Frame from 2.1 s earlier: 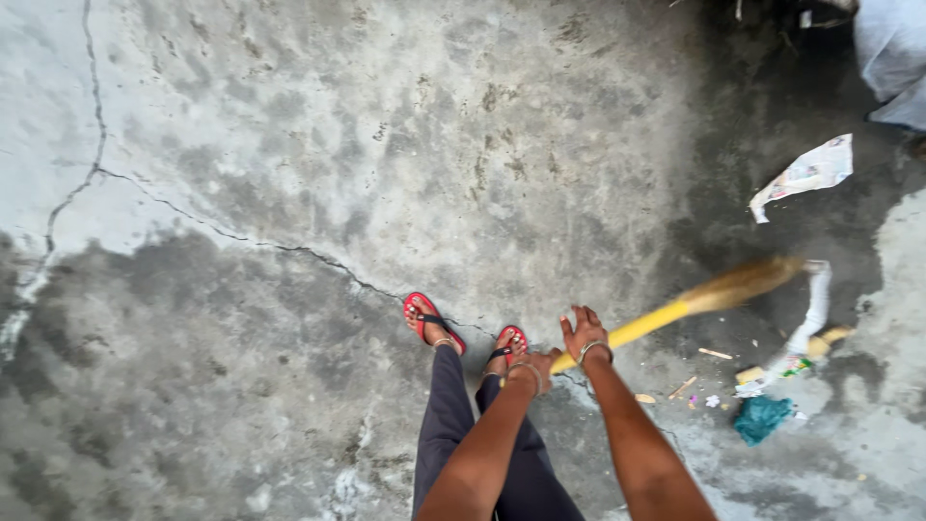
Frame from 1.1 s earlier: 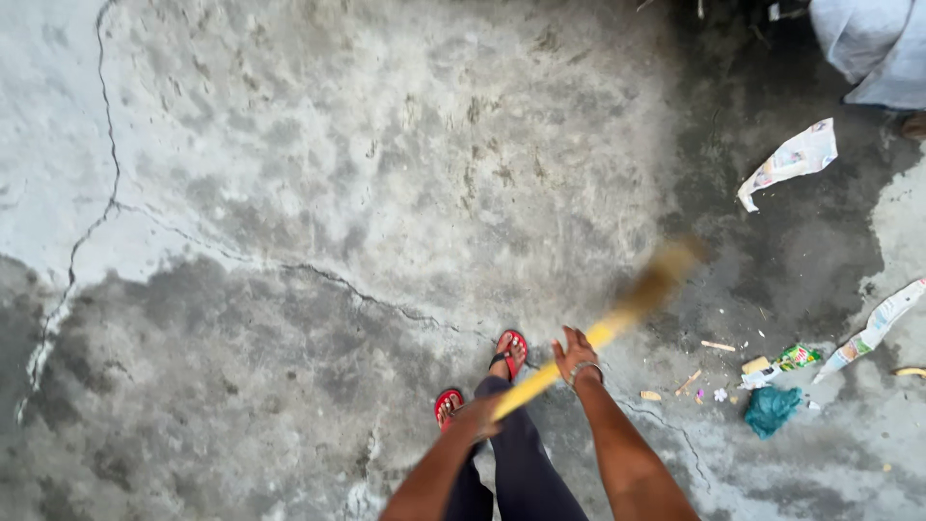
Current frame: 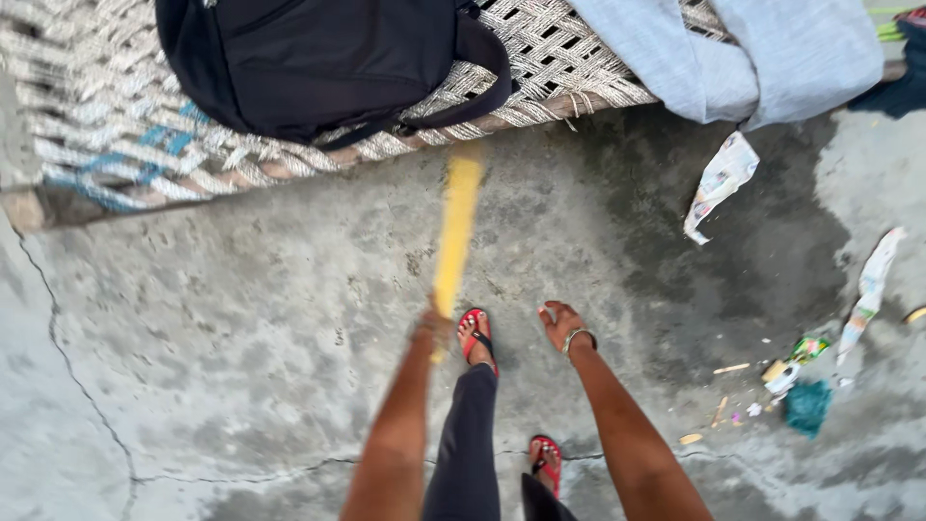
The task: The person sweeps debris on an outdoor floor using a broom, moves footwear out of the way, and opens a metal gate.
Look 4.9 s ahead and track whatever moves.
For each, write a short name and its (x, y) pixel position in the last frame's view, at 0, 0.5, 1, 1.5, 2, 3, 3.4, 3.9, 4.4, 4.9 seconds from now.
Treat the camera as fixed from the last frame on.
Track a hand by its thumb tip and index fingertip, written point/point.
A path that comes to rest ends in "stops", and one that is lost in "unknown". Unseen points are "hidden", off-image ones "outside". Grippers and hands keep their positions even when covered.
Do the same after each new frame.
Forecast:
yellow-handled grass broom: (462, 188) (630, 222) (390, 217) (632, 154) (459, 191) (562, 160) (605, 147) (748, 237) (901, 216) (890, 266)
wide torn newspaper piece: (723, 177) (792, 285) (770, 310) stops
left hand: (458, 292)/(447, 281) (551, 335)/(545, 295) (534, 121)/(527, 40) (540, 120)/(532, 48) (540, 124)/(536, 50) (541, 121)/(541, 43) (537, 133)/(537, 73) (681, 196)/(691, 151) (842, 245)/(799, 239) (901, 275)/(852, 275)
right hand: (537, 309)/(546, 301) (570, 302)/(591, 301) (471, 223)/(475, 217) (578, 182)/(575, 198) (461, 205)/(465, 206) (612, 158)/(612, 164) (592, 226)/(587, 230) (744, 367)/(735, 347) (792, 315)/(808, 292) (762, 306)/(779, 300)

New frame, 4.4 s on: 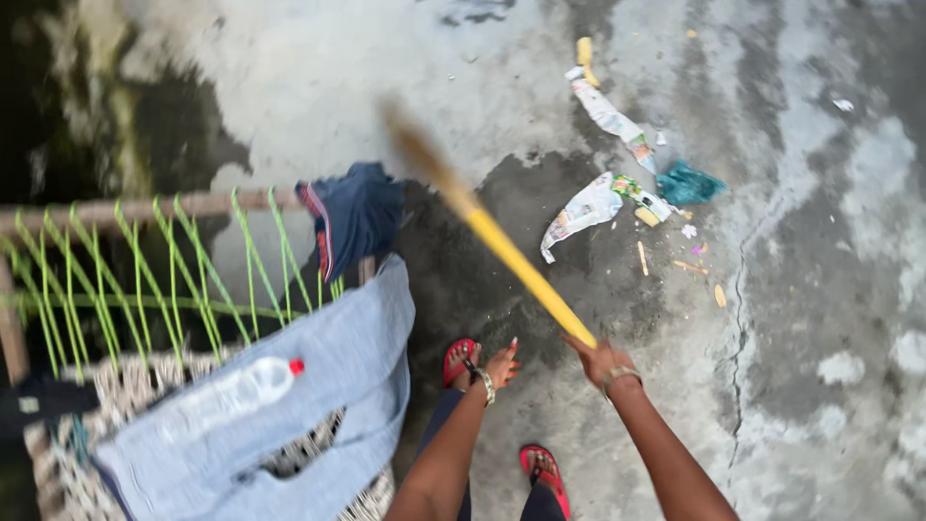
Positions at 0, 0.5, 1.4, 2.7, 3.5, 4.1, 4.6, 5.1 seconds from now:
yellow-handled grass broom: (492, 236) (539, 245) (640, 369) (631, 210) (526, 161) (528, 313) (529, 135) (672, 248)
wide torn newspaper piece: (583, 210) (583, 210) (583, 210) (583, 210) (583, 210) (583, 210) outside outside
left hand: (518, 331)/(512, 330) (548, 311)/(547, 324) (620, 507)/(610, 467) (567, 307)/(563, 316) (492, 271)/(500, 267) (434, 314)/(436, 314) (485, 267)/(486, 268) (600, 271)/(604, 271)
right hand: (585, 355)/(563, 333) (575, 398)/(569, 371) (560, 520)/(564, 520) (576, 353)/(595, 353) (479, 279)/(494, 279) (447, 305)/(449, 310) (463, 273)/(475, 275) (573, 263)/(570, 268)

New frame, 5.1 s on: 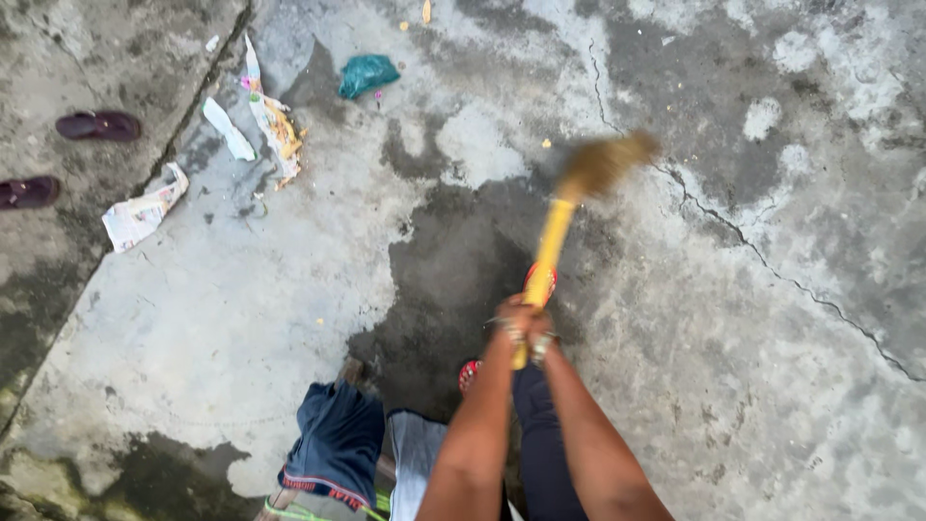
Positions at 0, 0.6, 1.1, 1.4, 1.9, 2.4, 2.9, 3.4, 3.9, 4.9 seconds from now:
yellow-handled grass broom: (557, 229) (568, 125) (635, 83) (426, 67) outside (308, 13) outside outside outside (335, 108)
crumpled teal plastic bag: (368, 74) outside outside outside (163, 103) stops
left hand: (530, 301)/(533, 294) (566, 247)/(568, 245) (547, 186)/(551, 190) (512, 176)/(524, 178) (515, 45)/(519, 58) (400, 23)/(408, 45) outside outside outside outside/(390, 22)
right hand: (507, 314)/(510, 312) (615, 269)/(632, 257) (605, 160)/(609, 177) (501, 151)/(513, 141) (625, 30)/(623, 54) (419, 53)/(431, 55) outside outside outside outside

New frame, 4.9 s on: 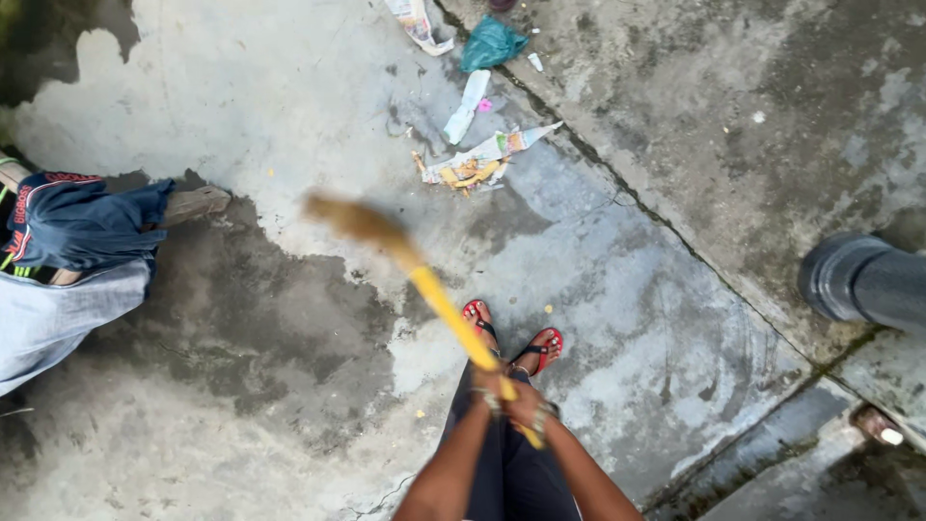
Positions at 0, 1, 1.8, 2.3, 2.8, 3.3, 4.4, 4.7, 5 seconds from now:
yellow-handled grass broom: (427, 284) (440, 222) (743, 154) (404, 224) (620, 112) outside outside outside outside
wide torn newspaper piece: (414, 20) (414, 20) (414, 20) (414, 20) outside outside stops
long narrow newspaper strip: (489, 151) (646, 108) (762, 14) outside stops
crumpled teal plastic bag: (491, 45) (491, 45) (491, 45) (491, 45) outside outside stops
banana peel: (469, 174) (627, 107) (781, 7) outside stops
pale blue-white wrapper: (466, 106) (466, 106) (466, 106) (466, 106) (652, 3) outside outside stops
left hand: (510, 350)/(496, 349) (526, 329)/(524, 322) (725, 273)/(693, 267) (507, 273)/(495, 270) (623, 233)/(597, 217) (517, 145)/(504, 147) outside outside outside
right hand: (500, 399)/(498, 388) (533, 351)/(521, 357) (729, 295)/(725, 295) (528, 321)/(519, 311) (581, 245)/(575, 249) (647, 91)/(644, 114) (638, 46)/(642, 50) (627, 52)/(629, 55) (637, 57)/(637, 59)

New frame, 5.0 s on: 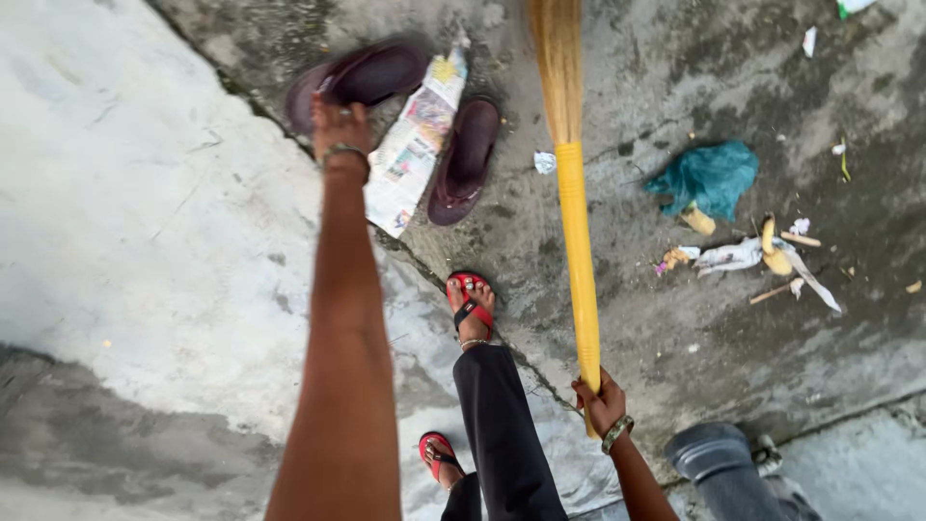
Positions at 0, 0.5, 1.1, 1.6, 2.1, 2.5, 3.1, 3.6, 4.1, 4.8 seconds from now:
yellow-handled grass broom: (570, 166) (562, 170) (522, 328) (587, 323) (381, 322) (290, 478) (484, 470) outside (465, 495) (284, 466)
maroon flip-flop: (357, 82) (414, 147) (308, 207) (179, 297) (139, 490) outside outside outside outside outside
maroon flip-flop: (464, 161) (466, 157) (383, 170) (265, 323) (227, 458) outside outside outside outside outside
wide torn newspaper piece: (414, 145) (414, 145) (414, 145) (414, 145) (414, 145) (414, 145) (747, 233) (830, 467) outside outside
pale blue-white wrapper: (855, 6) (855, 6) (855, 6) (855, 6) (855, 6) (855, 6) (855, 6) (855, 6) outside hidden
left hand: (360, 131)/(354, 102) (441, 215)/(443, 191) (298, 163)/(348, 162) (171, 303)/(226, 289) (166, 473)/(196, 463) outside outside outside outside outside
right hand: (578, 383)/(578, 379) (570, 371)/(571, 361) outside/(642, 501) outside outside outside/(477, 506) outside outside outside outside

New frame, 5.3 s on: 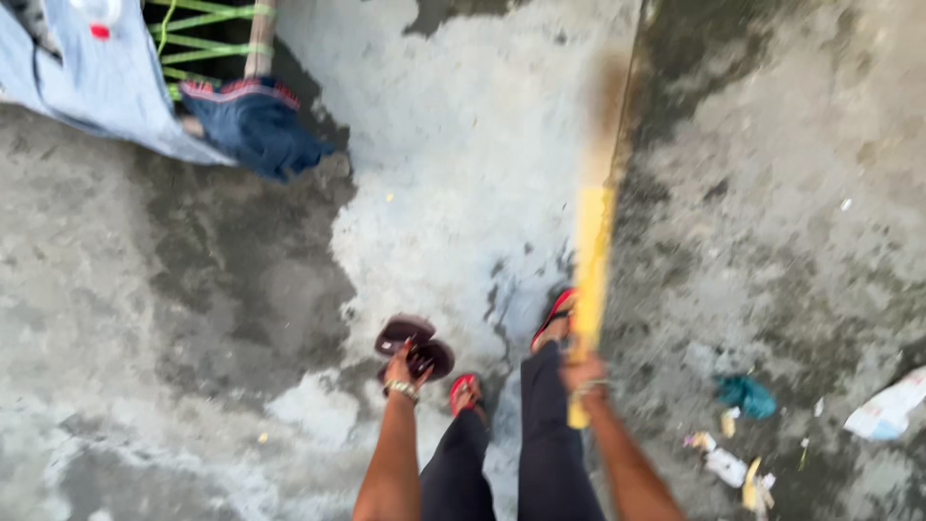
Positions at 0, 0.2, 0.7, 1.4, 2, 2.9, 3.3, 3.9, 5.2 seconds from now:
yellow-handled grass broom: (593, 224) (453, 210) (788, 210) (578, 35) outside outside outside outside (881, 48)
maroon flip-flop: (404, 336) (416, 317) (537, 187) (526, 93) outside outside outside outside outside
maroon flip-flop: (430, 360) (445, 341) (553, 220) (555, 122) (608, 26) outside outside outside outside
left hand: (405, 332)/(409, 337) (420, 311)/(424, 313) (530, 190)/(534, 200) (527, 78)/(533, 92) outside outside outside outside outside
right hand: (563, 346)/(577, 337) (524, 298)/(515, 289) (741, 292)/(750, 268) (620, 124)/(608, 111) (818, 147)/(855, 133) outside outside (894, 88)/(903, 91) (825, 97)/(835, 100)

